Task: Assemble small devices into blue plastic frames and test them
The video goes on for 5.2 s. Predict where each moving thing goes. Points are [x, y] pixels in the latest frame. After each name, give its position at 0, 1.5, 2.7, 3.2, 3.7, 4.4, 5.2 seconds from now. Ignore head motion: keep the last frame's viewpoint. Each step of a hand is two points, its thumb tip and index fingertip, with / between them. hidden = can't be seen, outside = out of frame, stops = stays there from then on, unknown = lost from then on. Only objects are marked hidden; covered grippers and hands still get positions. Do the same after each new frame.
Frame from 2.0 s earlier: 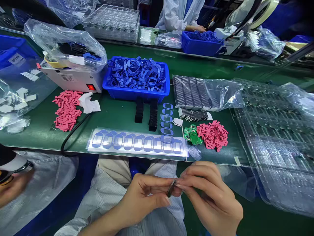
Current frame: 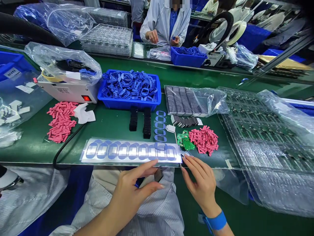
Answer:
small dark LCD glass panel: [158, 174] [161, 177] [167, 178] [189, 152] [189, 151] [159, 169] [151, 175]
left hand: [161, 183]/[157, 161] [161, 187]/[160, 164] [176, 194]/[175, 146] [161, 135]/[163, 120] [155, 89]/[152, 91] [143, 166]/[159, 154] [140, 177]/[149, 154]
right hand: [184, 168]/[183, 159] [195, 159]/[191, 159] [170, 183]/[168, 171] [189, 157]/[191, 152] [191, 154]/[193, 148] [168, 174]/[166, 160] [157, 182]/[155, 168]

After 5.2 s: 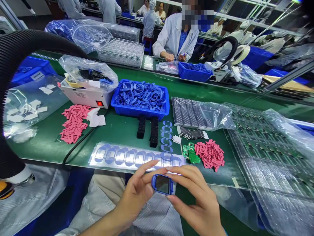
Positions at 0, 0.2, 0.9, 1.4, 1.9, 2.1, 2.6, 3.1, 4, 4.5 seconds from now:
small dark LCD glass panel: [162, 184] [153, 182] [141, 191] [158, 221] [163, 224] [164, 228] [166, 226] [163, 215] [173, 216] [173, 219]
blue plastic device frame: [162, 184] [153, 182] [141, 191] [158, 222] [163, 225] [165, 228] [166, 227] [163, 216] [173, 218] [174, 220]
white backlight plate: [177, 140] [177, 140] [175, 140] [168, 193] [169, 199] [169, 201] [170, 198] hidden hidden hidden
left hand: [153, 186]/[159, 163] [148, 187]/[154, 171] [135, 193]/[145, 177] [146, 227]/[169, 211] [153, 220]/[177, 216] [158, 230]/[179, 220] [155, 222]/[177, 217] [153, 202]/[170, 204] [162, 205]/[181, 211] [162, 205]/[181, 213]
right hand: [168, 192]/[166, 178] [164, 193]/[161, 177] [178, 139]/[182, 142] [167, 204]/[166, 205] [164, 203]/[160, 189] [165, 210]/[162, 194] [167, 211]/[163, 190] [172, 209]/[164, 188] [177, 208]/[174, 199] [180, 219]/[172, 197]

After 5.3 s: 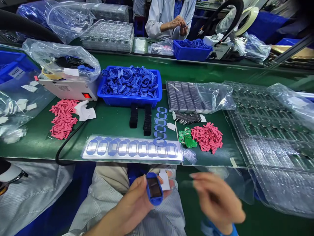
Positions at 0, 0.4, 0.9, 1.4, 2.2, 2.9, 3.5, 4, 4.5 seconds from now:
small dark LCD glass panel: [154, 188] [139, 186] [80, 223] [46, 223] [17, 222] [56, 195] [102, 190] [118, 182] hidden
blue plastic device frame: [154, 189] [139, 188] [80, 224] [46, 223] [17, 223] [56, 195] [102, 190] [118, 183] [132, 177]
white backlight plate: [164, 180] [151, 177] [112, 192] [41, 183] [41, 183] outside [144, 178] [140, 187] [134, 177]
left hand: [146, 176]/[162, 180] [131, 175]/[148, 179] [77, 214]/[108, 210] unknown
right hand: [196, 179]/[192, 181] [188, 162]/[186, 159] [117, 192]/[106, 190] [42, 183]/[35, 186] [41, 181]/[36, 185] outside [152, 179]/[136, 173] [142, 199]/[142, 182] [138, 191]/[132, 179]

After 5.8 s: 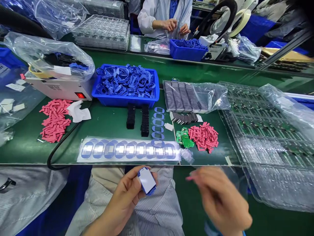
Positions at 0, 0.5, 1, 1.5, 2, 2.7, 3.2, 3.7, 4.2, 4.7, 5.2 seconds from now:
blue plastic device frame: [147, 182] [145, 185] [145, 187] [145, 187] [145, 189] [138, 186] [142, 191] [145, 193] [132, 185] [156, 183] [150, 193]
white backlight plate: [147, 180] [145, 184] [145, 185] [145, 186] [146, 187] [138, 186] [141, 189] [141, 191] hidden hidden hidden
pink rubber connector strip: [190, 178] [158, 187] [159, 187] [153, 196] [151, 198] [148, 190] [150, 195] hidden hidden hidden hidden
left hand: [141, 175]/[148, 169] [139, 181]/[147, 172] [139, 182]/[148, 173] [139, 184]/[147, 173] [139, 187]/[146, 175] [128, 193]/[136, 172] [129, 206]/[137, 179] [139, 205]/[146, 197] [128, 176]/[137, 176] [153, 186]/[158, 179] [149, 193]/[153, 187]
right hand: [197, 174]/[191, 176] [173, 186]/[160, 187] [174, 184]/[161, 186] [170, 201]/[155, 194] [165, 223]/[155, 205] [143, 200]/[148, 179] [147, 201]/[150, 185] [147, 204]/[149, 187] [155, 167]/[157, 150] [169, 161]/[166, 148] [156, 160]/[152, 149]

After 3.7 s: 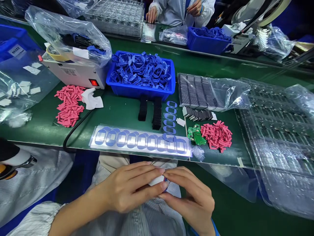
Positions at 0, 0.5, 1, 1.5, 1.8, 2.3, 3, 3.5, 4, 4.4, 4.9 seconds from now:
small dark LCD glass panel: hidden [146, 173] hidden hidden hidden hidden [33, 198] [61, 167] [49, 182] [26, 184] [85, 178]
blue plastic device frame: [161, 182] [146, 173] [170, 174] [162, 183] [160, 180] [161, 168] [33, 199] [61, 167] [49, 182] [26, 184] [85, 178]
blue-rimmed clear lens cover: [169, 138] [169, 138] [169, 138] [169, 138] [147, 145] [104, 156] [44, 173] [84, 166] [69, 166] [54, 181] [129, 174]
left hand: [154, 193]/[164, 187] [142, 165]/[150, 166] [168, 177]/[172, 171] [162, 183]/[165, 178] [160, 179]/[163, 175] [160, 168]/[164, 161] [37, 194]/[38, 189] [59, 164]/[60, 160] [45, 179]/[46, 175] [24, 181]/[24, 176] [74, 175]/[88, 166]
right hand: [162, 193]/[166, 178] [167, 160]/[171, 142] [183, 155]/[182, 141] [168, 153]/[165, 142] [167, 151]/[165, 140] [186, 140]/[183, 129] [45, 168]/[35, 176] [80, 164]/[74, 170] [68, 164]/[60, 167] [51, 175]/[43, 188] [132, 170]/[116, 172]

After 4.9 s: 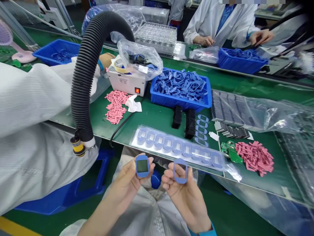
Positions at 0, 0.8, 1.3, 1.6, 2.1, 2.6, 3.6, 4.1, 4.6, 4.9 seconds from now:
small dark LCD glass panel: [142, 166] [182, 160] hidden hidden hidden hidden hidden hidden hidden hidden
blue plastic device frame: [142, 166] [182, 161] [189, 163] [191, 164] [196, 162] [202, 178] [200, 176] [196, 173] [194, 173] [200, 173]
blue-rimmed clear lens cover: [181, 171] [205, 167] [196, 165] [198, 165] [202, 164] [205, 176] [204, 178] [200, 174] [197, 171] [203, 170]
left hand: [136, 161]/[142, 157] [176, 156]/[183, 153] [185, 166]/[186, 157] [188, 171]/[190, 158] [189, 169]/[198, 160] [191, 179]/[203, 174] [185, 173]/[200, 174] [191, 175]/[195, 172] [189, 175]/[191, 174] [194, 174]/[196, 174]
right hand: [186, 167]/[169, 167] [199, 178]/[208, 159] [194, 174]/[201, 153] [196, 175]/[206, 154] [195, 171]/[206, 155] [205, 177]/[199, 171] [191, 178]/[202, 166] [203, 174]/[202, 168] [201, 176]/[199, 171] [190, 177]/[201, 166]

